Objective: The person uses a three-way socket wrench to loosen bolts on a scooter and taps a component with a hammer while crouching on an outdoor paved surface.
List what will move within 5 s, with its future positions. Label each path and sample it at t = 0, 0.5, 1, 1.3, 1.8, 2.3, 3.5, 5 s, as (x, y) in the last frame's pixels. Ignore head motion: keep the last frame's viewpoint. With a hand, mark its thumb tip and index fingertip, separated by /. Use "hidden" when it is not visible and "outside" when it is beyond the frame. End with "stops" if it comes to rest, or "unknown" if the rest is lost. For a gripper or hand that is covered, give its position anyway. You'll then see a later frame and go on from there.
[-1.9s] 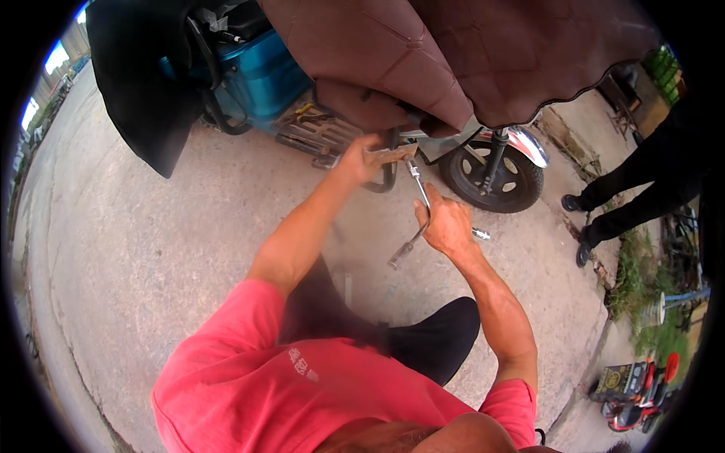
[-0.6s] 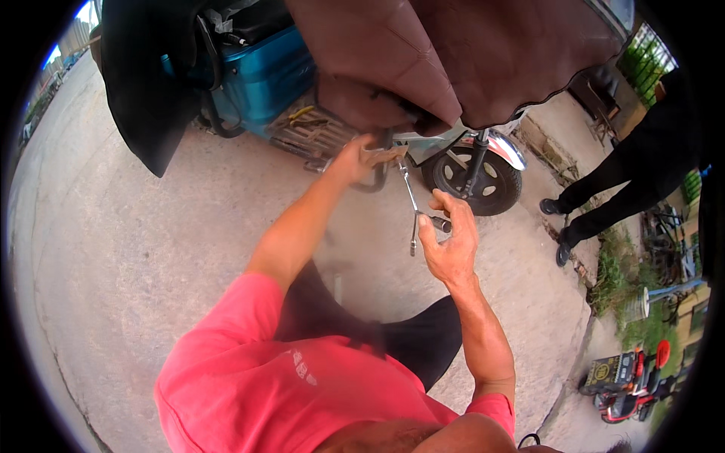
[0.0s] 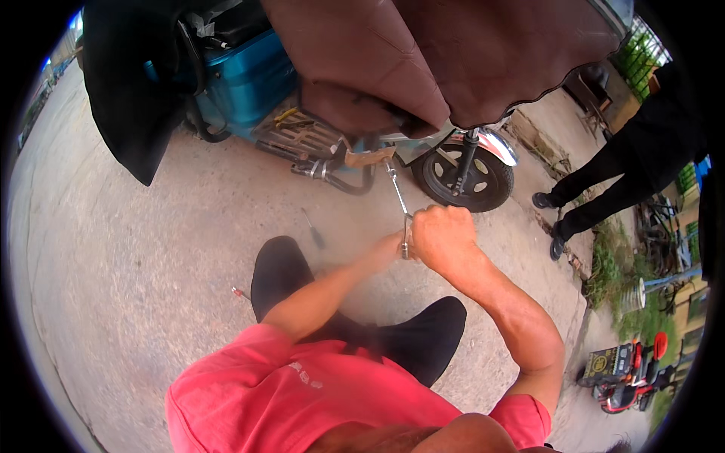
left hand: (406, 230)/(414, 238) (387, 233)/(392, 255) (381, 244)/(377, 229) (390, 232)/(388, 228) (479, 201)/(474, 199) (477, 218)/(470, 197) (395, 235)/(395, 238) (484, 199)/(472, 202)
right hand: (423, 232)/(429, 228) (436, 228)/(442, 227) (428, 228)/(424, 235) (421, 231)/(424, 234) (405, 232)/(401, 238) (396, 222)/(381, 218) (437, 207)/(444, 209) (405, 216)/(412, 218)

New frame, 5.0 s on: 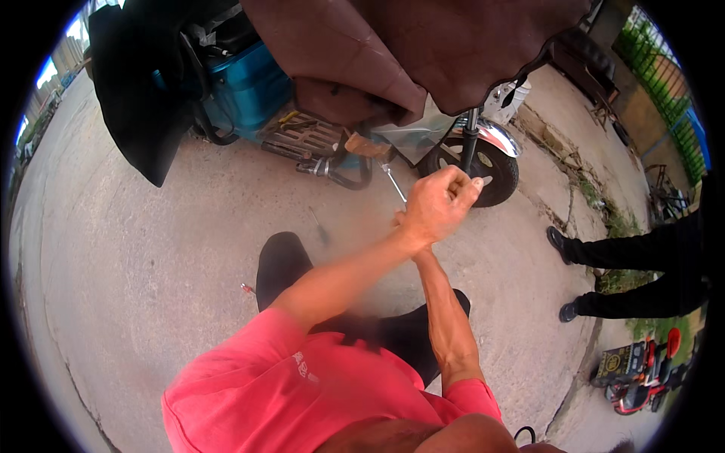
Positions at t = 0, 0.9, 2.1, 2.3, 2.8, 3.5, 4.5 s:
chrome three-way socket wrench: (406, 204) (398, 192) (406, 201) (410, 200) (410, 203) (408, 202) (399, 197)
left hand: (473, 183)/(463, 188) (456, 192)/(448, 176) (355, 131)/(355, 133) (356, 131)/(354, 131) (351, 132)/(352, 132) (349, 134)/(345, 127) (347, 139)/(342, 128)
right hand: (405, 210)/(413, 211) (388, 213)/(379, 223) (399, 189)/(390, 197) (400, 186)/(393, 195) (405, 188)/(399, 194) (403, 191)/(392, 195) (391, 193)/(398, 180)

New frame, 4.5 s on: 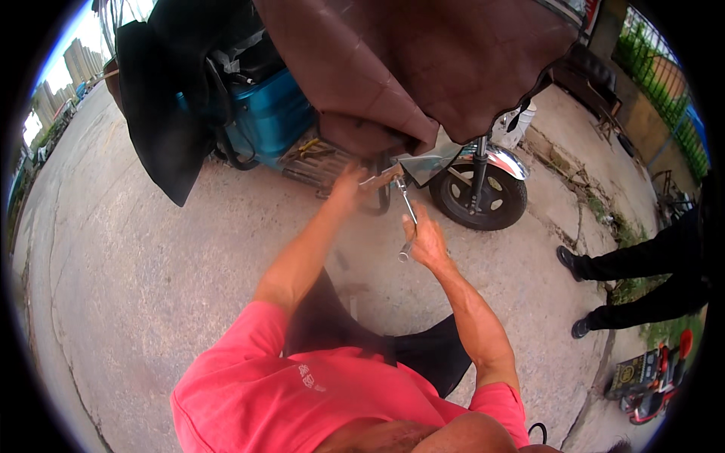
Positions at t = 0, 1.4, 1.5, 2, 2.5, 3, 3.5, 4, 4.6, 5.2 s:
chrome three-way socket wrench: (415, 222) (421, 219) (423, 220) (418, 217) (410, 222) (396, 224) (418, 218) (437, 223) stops
left hand: (365, 167)/(360, 157) (411, 249)/(422, 271) (411, 249)/(421, 272) (403, 245)/(410, 268) (364, 167)/(354, 163) (345, 183)/(341, 182) (346, 161)/(355, 168) (375, 160)/(389, 170) (386, 156)/(405, 165) (389, 162)/(406, 168)
right hand: (408, 218)/(414, 206) (416, 208)/(410, 203) (416, 208)/(410, 202) (410, 207)/(404, 200) (402, 213)/(397, 202) (403, 213)/(402, 197) (412, 215)/(409, 199) (425, 212)/(425, 202) (426, 216)/(426, 216) (428, 221)/(429, 213)

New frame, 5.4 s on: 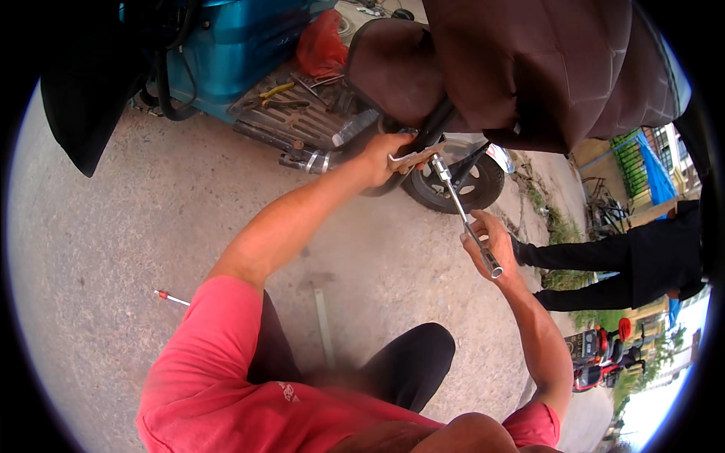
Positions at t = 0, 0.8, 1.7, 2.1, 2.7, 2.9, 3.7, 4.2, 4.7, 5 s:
chrome three-way socket wrench: (467, 224) (468, 225) (465, 217) (467, 228) (468, 216) (462, 211) (476, 206) (458, 216) (466, 223) (467, 216)
left hand: (411, 134)/(430, 145) (414, 135)/(433, 146) (526, 299)/(505, 276) (493, 305)/(471, 290) (439, 289)/(435, 286) (470, 266)/(471, 264) (497, 311)/(490, 289) (494, 309)/(476, 289) (429, 304)/(419, 297) (467, 272)/(464, 269)
right hand: (470, 235)/(472, 222) (471, 224)/(460, 232) (458, 212)/(446, 203) (460, 206)/(451, 197) (493, 189)/(483, 175) (465, 202)/(458, 186) (462, 227)/(457, 203) (463, 244)/(447, 236) (544, 215)/(532, 199) (490, 233)/(487, 211)

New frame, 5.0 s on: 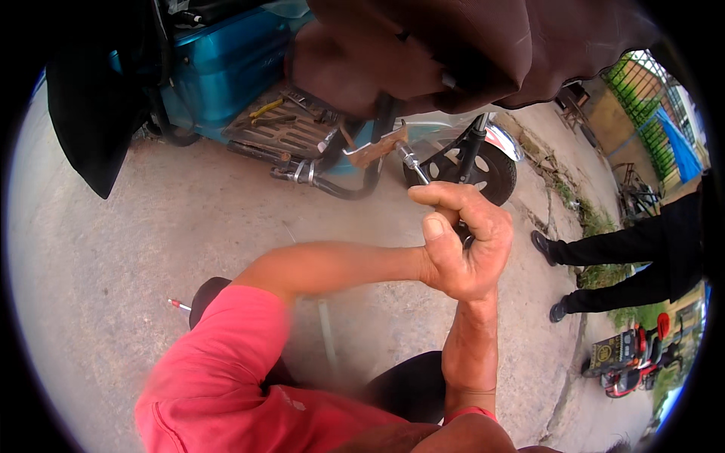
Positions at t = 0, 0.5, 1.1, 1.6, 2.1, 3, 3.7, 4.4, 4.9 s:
chrome three-way socket wrench: (444, 206) (452, 234) (432, 207) (436, 222) (443, 218) (456, 216) (435, 213) (443, 212) (442, 218)
left hand: (467, 275)/(463, 271) (407, 280)/(418, 259) (462, 273)/(475, 267) (442, 301)/(439, 291) (417, 311)/(404, 300) (471, 240)/(468, 244) (409, 255)/(409, 239) (412, 303)/(411, 297) (476, 279)/(473, 274)
right hand: (440, 217)/(434, 190) (457, 271)/(440, 203) (464, 219)/(457, 204) (472, 213)/(454, 223) (550, 210)/(532, 196) (407, 285)/(421, 247) (486, 233)/(476, 221) (564, 208)/(544, 196) (379, 319)/(396, 303)

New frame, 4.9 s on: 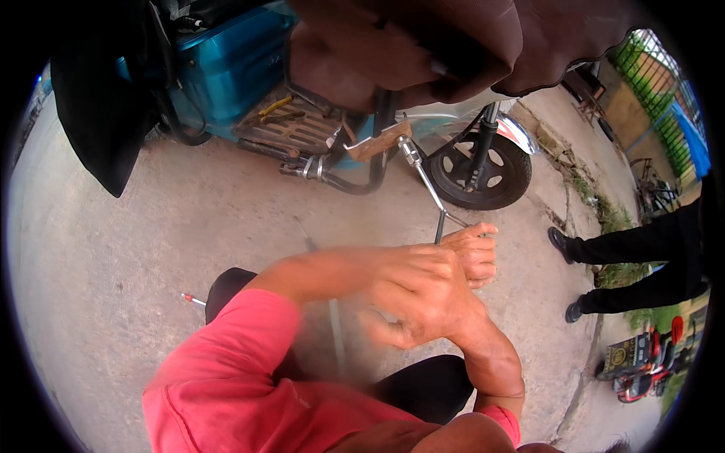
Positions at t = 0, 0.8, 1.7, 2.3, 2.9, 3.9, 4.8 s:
chrome three-way socket wrench: (443, 212) (436, 212) (434, 211) (440, 212) (437, 213) (440, 214) (427, 212)
left hand: (483, 276)/(479, 271) (461, 333)/(463, 310) (442, 284)/(440, 279) (430, 328)/(431, 305) (455, 282)/(453, 277) (422, 317)/(422, 301) (415, 294)/(420, 274)
right hand: (371, 315)/(387, 299) (498, 216)/(484, 213) (367, 296)/(381, 278) (517, 213)/(502, 209) (364, 302)/(368, 284) (512, 204)/(495, 195) (455, 218)/(443, 222)

